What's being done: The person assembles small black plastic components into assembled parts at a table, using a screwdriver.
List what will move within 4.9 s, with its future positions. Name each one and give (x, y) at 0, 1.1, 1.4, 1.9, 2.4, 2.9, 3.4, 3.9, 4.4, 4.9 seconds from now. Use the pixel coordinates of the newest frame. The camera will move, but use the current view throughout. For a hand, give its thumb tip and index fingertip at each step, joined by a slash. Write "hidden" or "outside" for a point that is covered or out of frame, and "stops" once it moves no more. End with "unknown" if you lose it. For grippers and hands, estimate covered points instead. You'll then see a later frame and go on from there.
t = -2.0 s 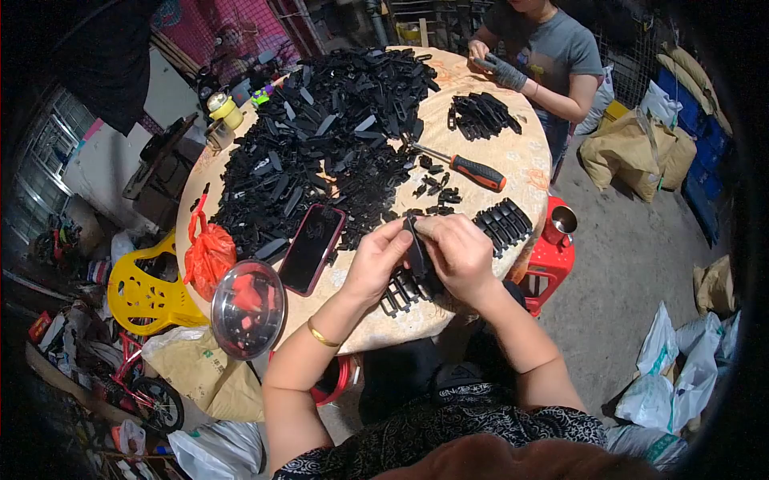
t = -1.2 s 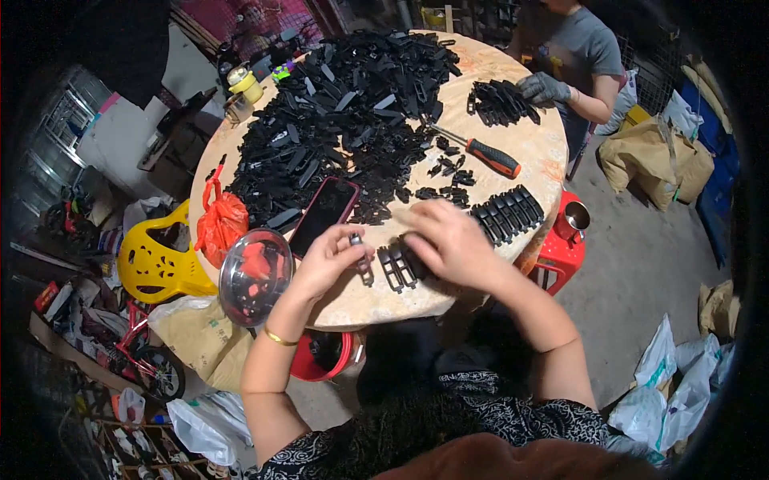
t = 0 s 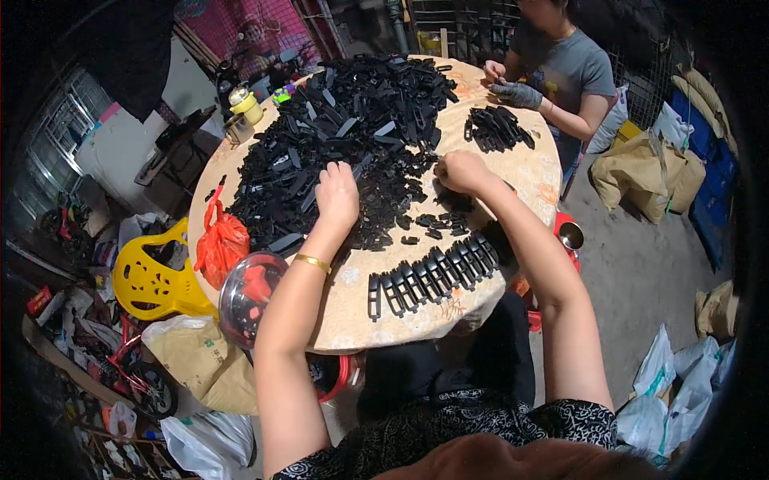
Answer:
screwdriver with orange and black handle: (478, 177) (478, 177) (478, 177) (478, 177) (478, 177) (478, 177) (478, 177) (472, 173) (529, 152) (530, 151)
long black plastic part: hidden (369, 194) (373, 210) (371, 213) (397, 218) (399, 225) (389, 234) (367, 296) (373, 300) hidden
left hand: (345, 182)/(343, 171) (369, 184)/(375, 182) (363, 196)/(380, 195) (365, 201)/(378, 193) (400, 217)/(402, 198) (395, 217)/(401, 200) (389, 220)/(388, 205) (363, 287)/(363, 270) (386, 253)/(381, 230) (548, 154)/(537, 152)
right hand: (446, 179)/(443, 176) (422, 172)/(420, 170) (416, 164)/(420, 163) (405, 184)/(404, 176) (407, 207)/(408, 195) (412, 214)/(407, 204) (411, 237)/(397, 212) (473, 177)/(473, 167) (514, 150)/(509, 134) (510, 171)/(514, 156)

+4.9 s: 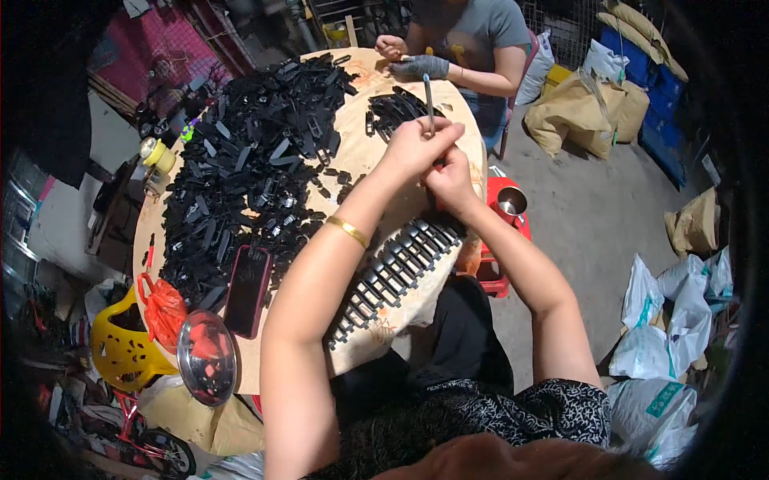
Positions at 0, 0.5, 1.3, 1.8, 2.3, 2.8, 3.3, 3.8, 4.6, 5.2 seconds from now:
screwdriver with orange and black handle: (433, 134) (428, 141) (405, 152) (401, 154) (389, 172) (393, 168) (376, 174) (368, 183) (346, 202) (355, 204)
left hand: (456, 131)/(446, 130) (443, 128)/(448, 147) (421, 136)/(428, 157) (417, 136)/(422, 155) (405, 154)/(411, 170) (412, 151)/(415, 170) (393, 155)/(398, 176) (381, 163)/(386, 185) (358, 182)/(371, 192) (374, 192)/(378, 208)
right hand: (417, 161)/(418, 143) (418, 163)/(417, 139) (396, 171)/(395, 154) (393, 169)/(394, 144) (385, 185)/(384, 171) (381, 184)/(386, 163) (367, 189)/(372, 177) (358, 200)/(358, 185) (342, 220)/(339, 190) (341, 227)/(342, 195)

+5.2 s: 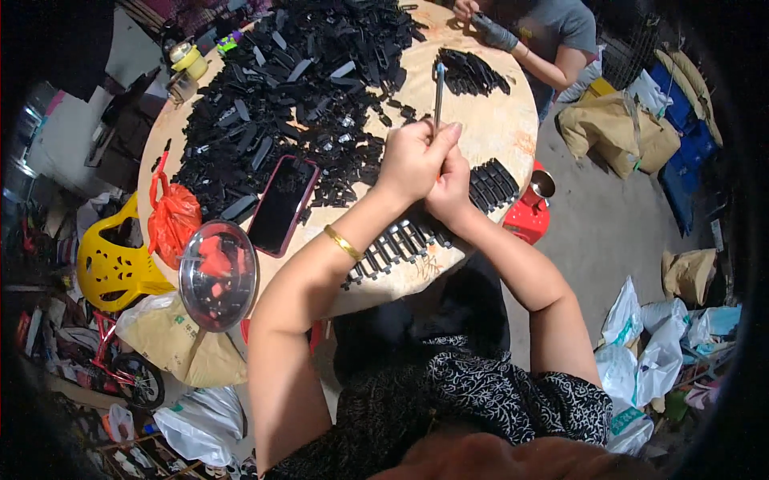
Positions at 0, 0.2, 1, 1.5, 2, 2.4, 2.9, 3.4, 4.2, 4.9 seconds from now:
screwdriver with orange and black handle: (435, 134) (413, 128) (388, 150) (371, 147) (357, 146) (340, 156) (327, 167) (320, 172) (294, 176) (283, 186)
left hand: (455, 128)/(450, 146) (433, 112)/(429, 133) (405, 133)/(409, 150) (387, 135)/(394, 153) (374, 131)/(381, 147) (355, 137)/(361, 150) (343, 149)/(354, 158) (333, 154)/(344, 165) (306, 158)/(318, 166) (294, 164)/(308, 173)
right hand: (409, 155)/(419, 123) (391, 148)/(399, 118) (374, 170)/(376, 138) (361, 174)/(362, 147) (345, 169)/(344, 136) (331, 181)/(330, 163) (323, 187)/(320, 160) (315, 192)/(312, 163) (290, 199)/(284, 170) (283, 204)/(275, 179)

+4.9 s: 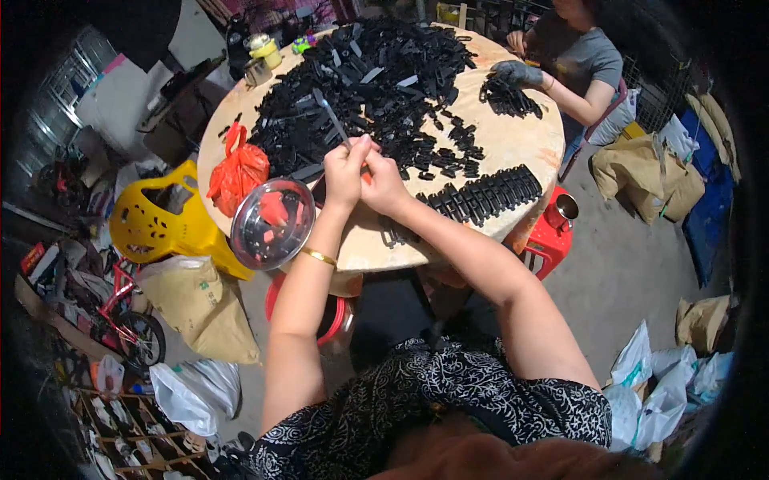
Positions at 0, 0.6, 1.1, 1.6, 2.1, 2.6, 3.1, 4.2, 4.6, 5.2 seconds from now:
screwdriver with orange and black handle: (353, 154) (346, 142) (384, 156) stops
bunch of assembled black plastic parts: (493, 194) (493, 194) (493, 194) (505, 186) (512, 138) (513, 125) (520, 117) stops
bunch of assembled black plastic parts: (402, 230) (402, 230) (402, 230) (402, 230) (402, 230) (402, 230) (415, 220) (507, 139) (524, 128) hidden
left hand: (366, 137)/(375, 148) (323, 141)/(334, 134) (441, 251)/(431, 207) (496, 226)/(498, 191) (525, 166)/(534, 146) (507, 97)/(503, 97) (402, 258)/(388, 196) (503, 155)/(502, 122) (435, 129)/(432, 104) (350, 118)/(313, 118)
right hand: (350, 169)/(348, 147) (341, 157)/(347, 143) (440, 169)/(451, 129) (504, 210)/(510, 171) (523, 145)/(521, 125) (524, 128)/(526, 118) (427, 250)/(428, 196) (518, 153)/(513, 131) (480, 152)/(476, 132) (399, 106)/(415, 91)

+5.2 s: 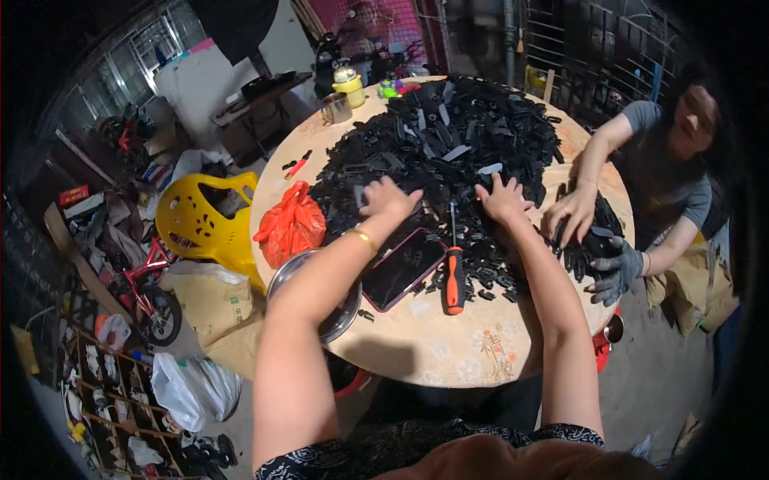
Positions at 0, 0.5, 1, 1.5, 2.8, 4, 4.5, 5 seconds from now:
large heap of black plastic components: (442, 156) (437, 160) (441, 157) (439, 165) (454, 155) (460, 151) (460, 152) (455, 157)
left hand: (422, 195)/(385, 182) (479, 160)/(458, 153) (380, 139)/(352, 144) (402, 137)/(374, 141) (469, 183)/(471, 177) (533, 205)/(529, 180) (448, 141)/(432, 134) unknown
right hand: (476, 192)/(495, 176) (493, 172)/(504, 164) (486, 160)/(512, 154) (464, 160)/(484, 143) (490, 223)/(504, 203) (532, 201)/(552, 182) (525, 193)/(527, 180) (440, 272)/(449, 236)

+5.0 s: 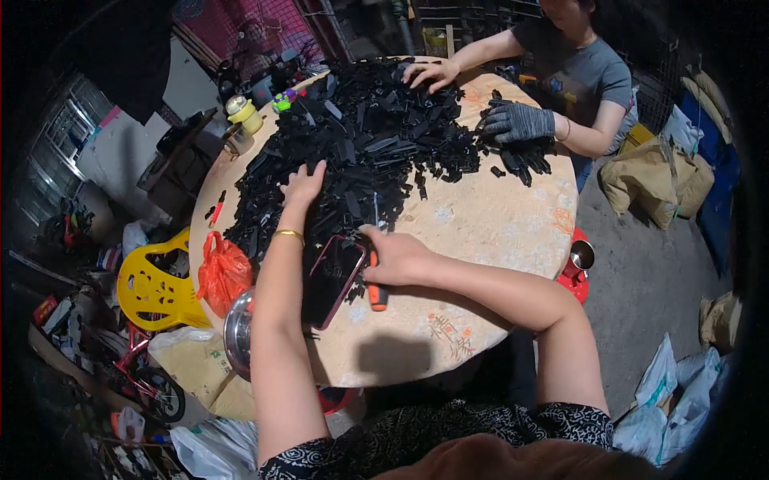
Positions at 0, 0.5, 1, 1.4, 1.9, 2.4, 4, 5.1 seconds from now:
screwdriver with orange and black handle: (376, 264) (455, 232) (450, 224) stops
red plastic bag: (223, 274) (223, 274) (223, 274) (223, 274) (223, 274) (223, 274) (242, 251) (441, 272)
large heap of black plastic components: (352, 150) (347, 157) (357, 153) (356, 154) (359, 158) (358, 171) (308, 189) (308, 189)
right hand: (368, 271)/(368, 232) (451, 222)/(440, 202) (412, 162)/(417, 139) (355, 155)/(382, 143) (352, 172)/(370, 148) (451, 213)/(454, 182) (403, 227)/(379, 208) (451, 259)/(446, 239)

